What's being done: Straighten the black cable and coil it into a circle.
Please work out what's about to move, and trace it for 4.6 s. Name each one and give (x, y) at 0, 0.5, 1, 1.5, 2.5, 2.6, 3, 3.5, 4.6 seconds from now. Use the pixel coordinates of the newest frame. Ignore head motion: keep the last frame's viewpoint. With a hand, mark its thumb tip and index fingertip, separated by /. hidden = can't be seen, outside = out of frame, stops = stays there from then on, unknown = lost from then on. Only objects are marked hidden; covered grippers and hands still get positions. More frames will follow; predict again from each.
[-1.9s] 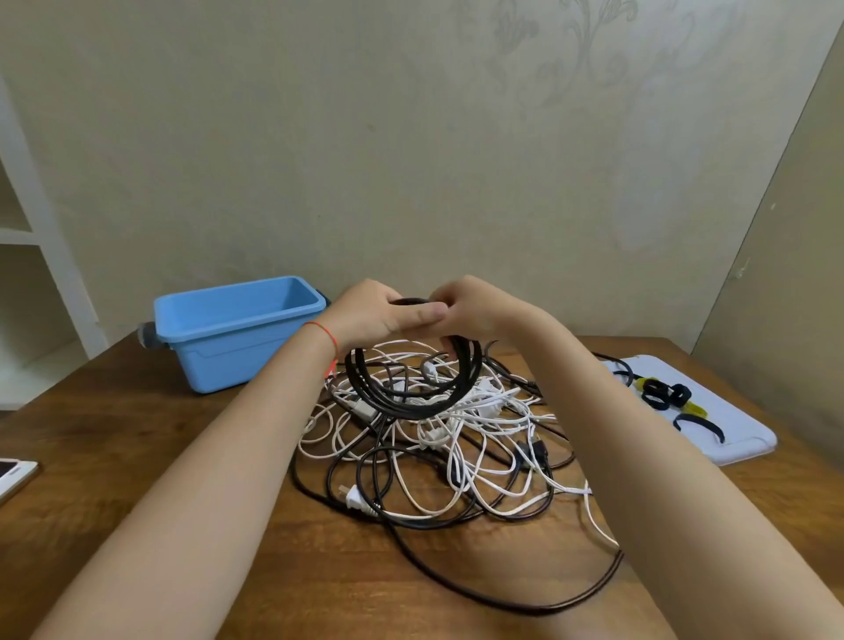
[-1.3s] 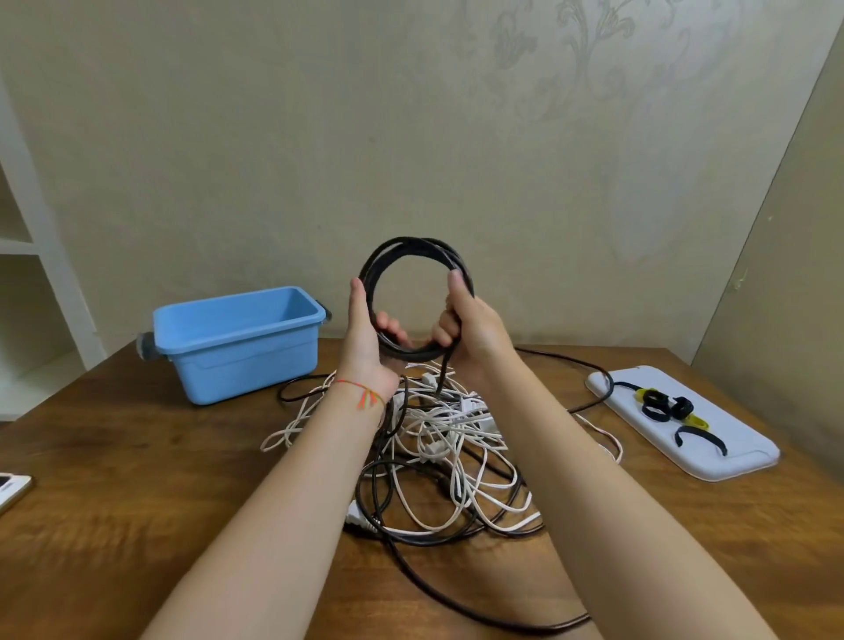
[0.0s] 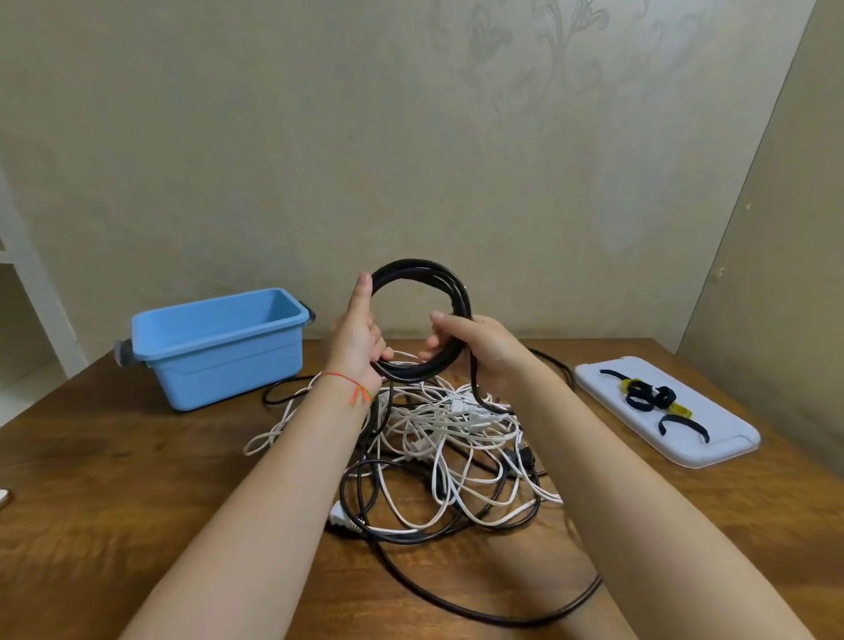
thick black cable: (418, 321) (425, 386) (407, 360) (408, 298) (398, 322) (396, 321) (414, 328) (426, 409) (423, 302)
left hand: (370, 275)/(374, 323) (434, 287)/(420, 338) (402, 338)/(396, 333) (398, 304)/(384, 321) (366, 295)/(363, 299) (364, 295)/(360, 299) (394, 324)/(389, 326) (405, 353)/(407, 349) (396, 317)/(398, 326)
right hand: (434, 310)/(434, 325) (392, 371)/(401, 328) (432, 344)/(428, 336) (424, 287)/(437, 301) (420, 316)/(422, 308) (427, 313)/(434, 304) (426, 314)/(435, 313) (407, 357)/(386, 271) (437, 291)/(441, 305)

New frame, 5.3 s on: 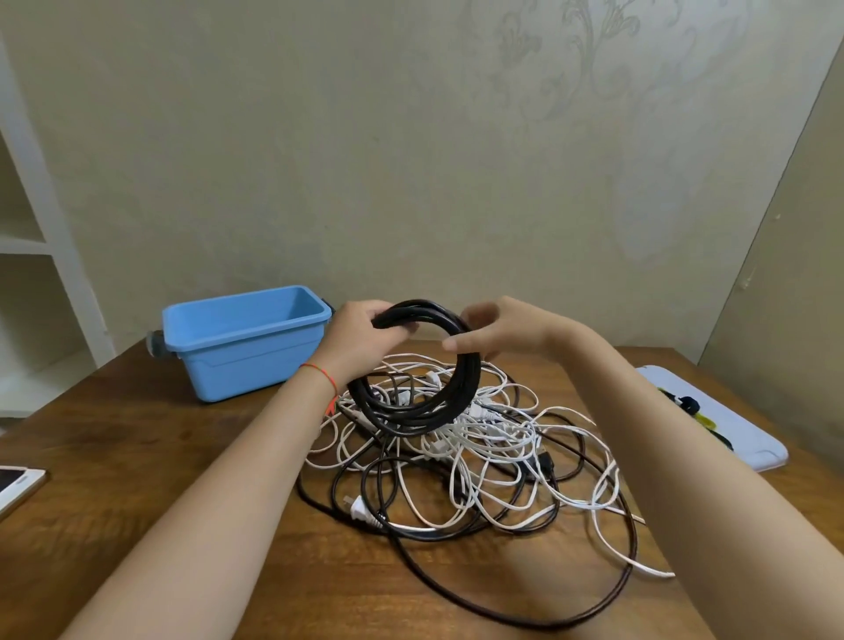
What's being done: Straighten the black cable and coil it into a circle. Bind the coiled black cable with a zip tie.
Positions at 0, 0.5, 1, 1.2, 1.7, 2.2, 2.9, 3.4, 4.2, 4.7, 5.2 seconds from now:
thick black cable: (415, 368) (416, 365) (423, 384) (427, 409) (430, 384) (490, 377) (574, 418) (468, 337) (440, 357) stops
black cable tie strap: (723, 439) (723, 439) (723, 439) (723, 439) (723, 439) (723, 439) (631, 376) (552, 321) (452, 328) (447, 319) (441, 309)
left hand: (415, 324)/(415, 323) (406, 318)/(407, 319) (419, 330)/(419, 334) (435, 319)/(421, 365) (439, 322)/(414, 349) (466, 345)/(461, 346) (551, 390)/(548, 393) (453, 314)/(447, 325) (423, 300)/(430, 336) (430, 309)/(433, 328) (435, 320)/(437, 313)
right hand: (441, 349)/(454, 347) (490, 293)/(447, 336) (423, 355)/(426, 355) (405, 379)/(412, 354) (438, 348)/(440, 343) (538, 303)/(531, 320) (684, 422)/(676, 410) (551, 327)/(528, 320) (465, 337)/(466, 339) (472, 339)/(465, 345) (461, 341)/(467, 338)

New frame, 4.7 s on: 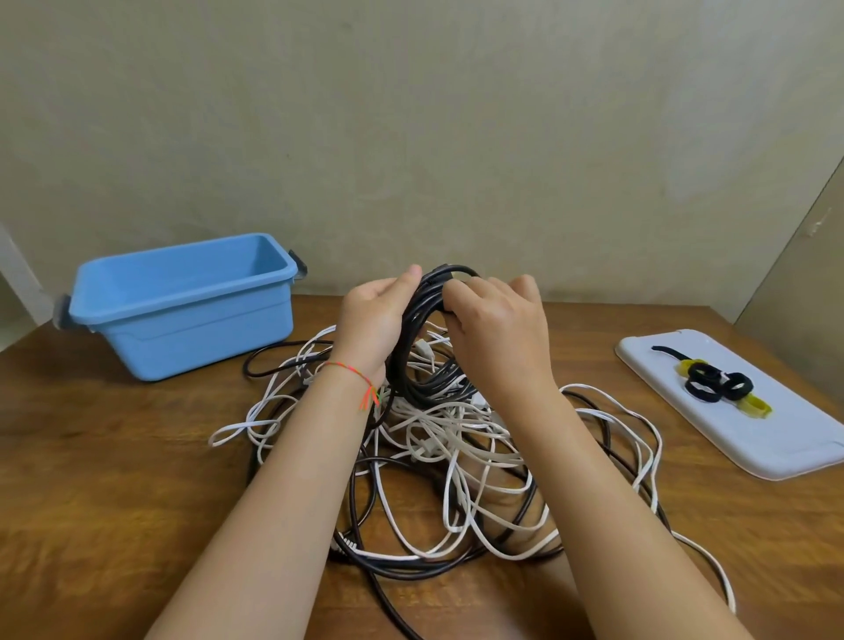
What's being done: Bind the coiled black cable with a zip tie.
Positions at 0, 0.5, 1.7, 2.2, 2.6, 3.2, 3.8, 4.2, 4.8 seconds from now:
thick black cable: (425, 337) (433, 337) (450, 351) (441, 355) (446, 357) (454, 359) (451, 356) (453, 355) (444, 358)
black cable tie strap: (438, 287) (428, 272) hidden (455, 287) (467, 286) (470, 308) (462, 299) (463, 296) (452, 299)
left hand: (419, 266)/(424, 291) (426, 282)/(428, 271) (424, 314)/(439, 293) (414, 320)/(454, 302) (458, 322)/(461, 290) (452, 316)/(467, 293) (448, 310)/(459, 295) (453, 309)/(451, 288) (437, 301)/(441, 291)
right hand: (475, 307)/(465, 317) (460, 310)/(468, 307) (468, 325)/(481, 315) (471, 321)/(472, 299) (468, 317)/(478, 302) (473, 312)/(479, 305) (473, 310)/(474, 307) (472, 306)/(475, 304) (468, 311)/(468, 309)

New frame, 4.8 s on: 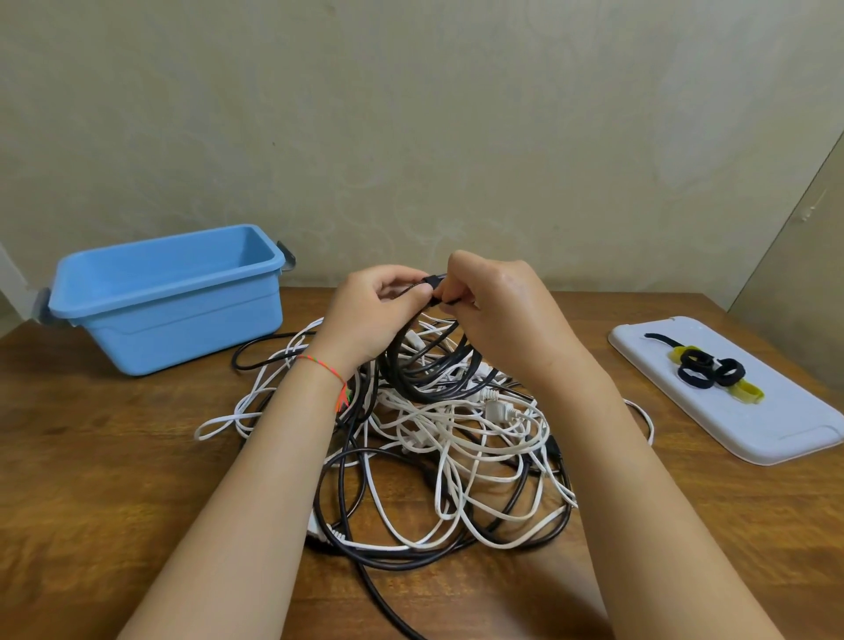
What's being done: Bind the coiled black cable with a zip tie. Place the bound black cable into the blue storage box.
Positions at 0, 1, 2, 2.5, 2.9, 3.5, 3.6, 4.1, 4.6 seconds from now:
thick black cable: (433, 347) (454, 354) (451, 359) (460, 317) (467, 320) (450, 274) (436, 264) (231, 209) (200, 253)
black cable tie strap: (435, 285) (455, 298) (455, 315) (457, 250) (476, 242) (536, 302) (514, 295) hidden hidden
blue storage box: (170, 298) (170, 298) (170, 298) (170, 298) (170, 298) (170, 298) (170, 298) (160, 288) (152, 289)
left hand: (424, 289)/(429, 279) (476, 324)/(464, 301) (449, 344)/(451, 308) (438, 283)/(445, 277) (460, 268)/(447, 271) (331, 227)/(359, 252) (307, 266)/(323, 277) (170, 287)/(175, 299) (191, 317)/(172, 284)
right hand: (456, 299)/(455, 297) (467, 290)/(465, 286) (463, 318)/(447, 308) (456, 267)/(452, 234) (469, 257)/(486, 239) (498, 250)/(504, 271) (474, 255)/(477, 275) (272, 220)/(268, 225) (231, 249)/(251, 264)

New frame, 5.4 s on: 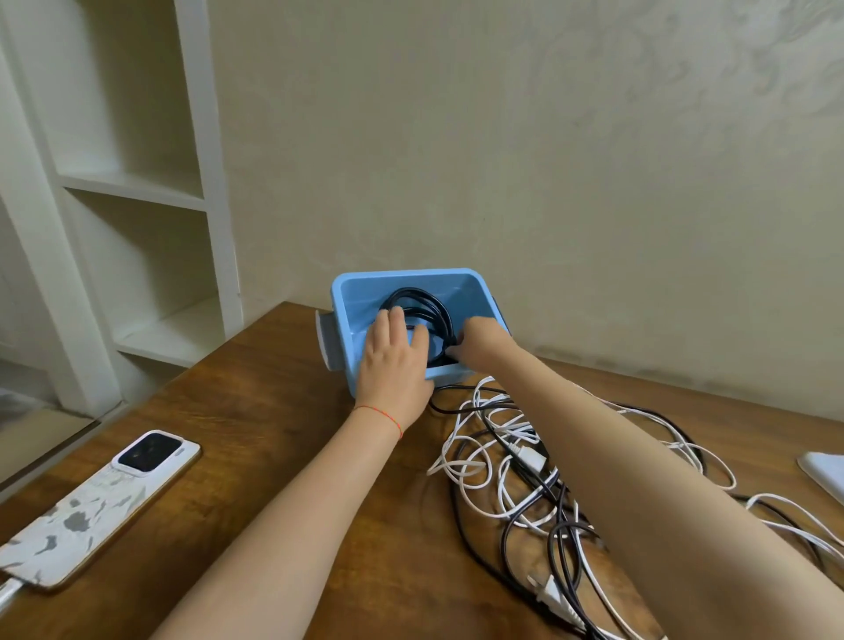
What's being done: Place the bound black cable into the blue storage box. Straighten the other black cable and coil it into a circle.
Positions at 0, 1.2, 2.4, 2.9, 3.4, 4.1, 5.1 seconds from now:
thin black cable: (557, 521) (574, 575) outside (710, 410) (631, 411) (684, 337) (636, 358)
left hand: (428, 368)/(414, 335) (577, 392)/(570, 398) (701, 465)/(748, 492) (701, 430)/(693, 435) (643, 451)/(656, 460) (711, 343)/(698, 348) (664, 362)/(640, 376)
right hand: (451, 344)/(466, 352) (653, 445)/(638, 444) outside (830, 422)/(814, 387) (740, 406)/(728, 438) (740, 382)/(735, 336) (697, 378)/(674, 367)

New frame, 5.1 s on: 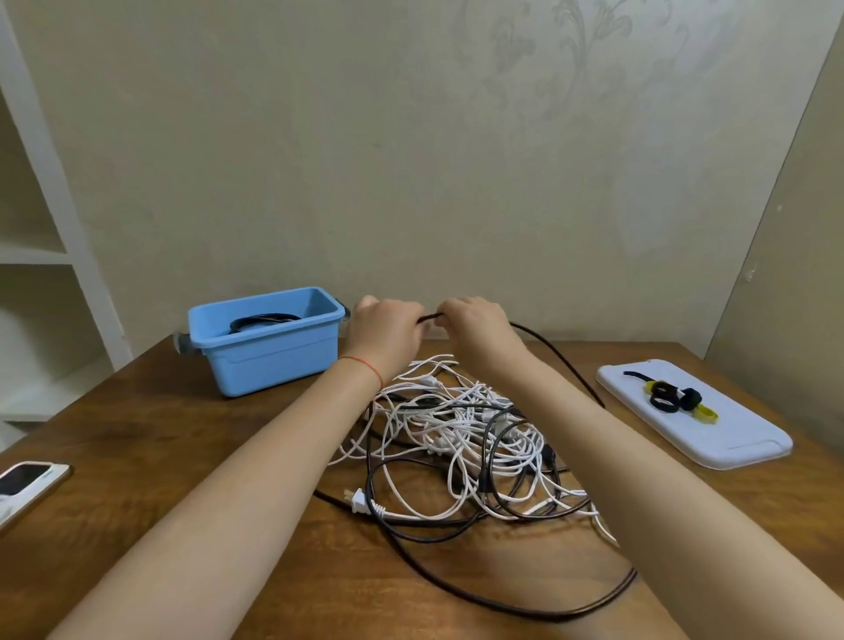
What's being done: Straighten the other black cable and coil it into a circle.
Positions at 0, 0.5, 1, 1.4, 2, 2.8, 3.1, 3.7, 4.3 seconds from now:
thin black cable: (433, 317) (520, 296) (475, 296) (456, 330) (452, 361) (453, 298) (453, 344) (460, 278) (438, 343)
left hand: (425, 312)/(417, 326) (424, 330)/(399, 349) (374, 355)/(369, 386) (411, 315)/(407, 322) (448, 361)/(428, 366) (445, 297)/(425, 319) (446, 370)/(421, 380) (436, 298)/(432, 327) (435, 367)/(435, 374)
right hand: (451, 319)/(440, 315) (485, 326)/(475, 286) (552, 278)/(534, 270) (456, 334)/(429, 301) (460, 369)/(450, 367) (470, 317)/(451, 284) (454, 347)/(451, 350) (517, 289)/(499, 284) (441, 354)/(435, 357)

